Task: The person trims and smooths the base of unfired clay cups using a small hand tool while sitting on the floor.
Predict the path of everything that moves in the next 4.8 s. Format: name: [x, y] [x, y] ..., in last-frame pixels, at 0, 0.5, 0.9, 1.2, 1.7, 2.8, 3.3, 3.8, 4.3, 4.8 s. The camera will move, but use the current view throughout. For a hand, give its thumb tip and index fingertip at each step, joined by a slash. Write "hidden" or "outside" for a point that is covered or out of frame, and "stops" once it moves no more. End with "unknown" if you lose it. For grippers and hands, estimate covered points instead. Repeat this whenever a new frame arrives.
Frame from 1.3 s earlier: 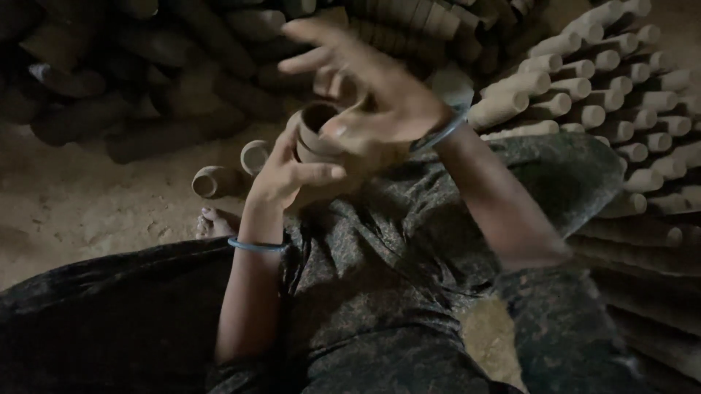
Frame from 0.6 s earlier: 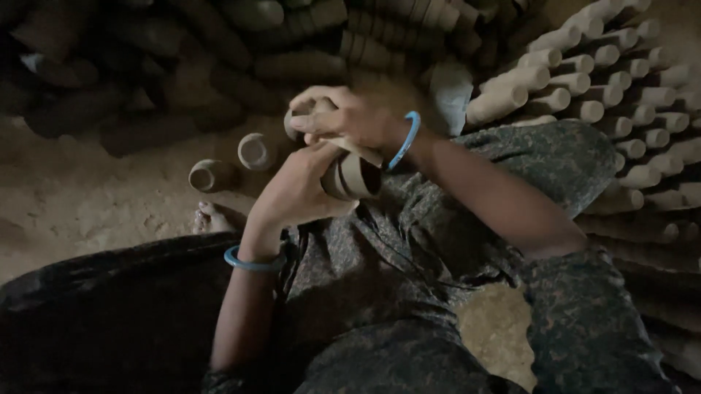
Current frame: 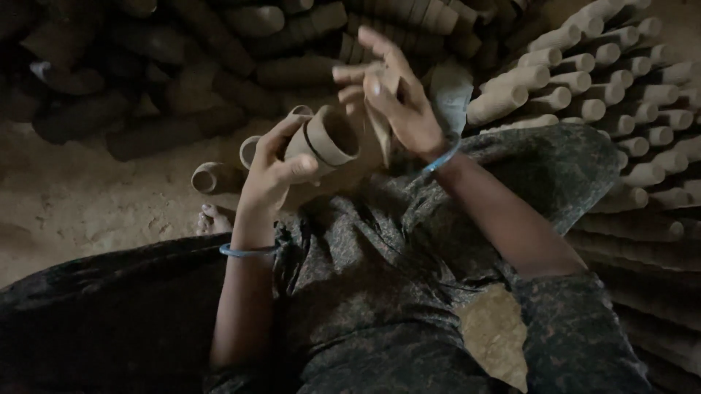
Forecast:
nested unfired clay cups: [322, 142] [318, 162] [313, 157] [305, 164] [323, 205] [286, 101] [309, 103] [326, 148] [294, 111] [310, 189]
flat wooden scraping tool: [380, 123] [348, 158] [357, 145] [374, 124] [360, 194] [347, 143] [348, 150] [375, 160] [338, 159] [354, 192]
left hand: [313, 163]/[311, 121] [299, 137]/[310, 144] [301, 126]/[305, 126] [277, 126]/[293, 128] [308, 150]/[324, 147] [326, 134]/[279, 85] [325, 143]/[288, 86] [322, 188]/[320, 123] [269, 136]/[283, 102] [275, 148]/[299, 147]
right hand: [365, 88]/[357, 45] [307, 158]/[299, 96] [325, 104]/[311, 107] [335, 88]/[320, 65] [305, 197]/[271, 128] [343, 89]/[324, 66] [349, 93]/[333, 83] [332, 100]/[313, 113] [337, 101]/[315, 97] [337, 137]/[299, 128]

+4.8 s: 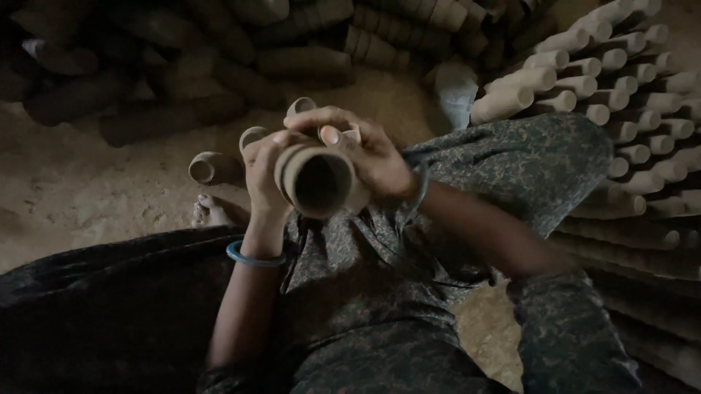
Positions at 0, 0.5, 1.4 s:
nested unfired clay cups: [313, 178] [365, 228] [284, 98]
flat wooden scraping tool: [357, 181] [356, 170] [355, 161]
left hand: [279, 138]/[303, 138] [364, 168]/[357, 156] [302, 109]/[288, 72]
right hand: [341, 125]/[304, 116] [330, 230]/[291, 190] [333, 160]/[337, 119]

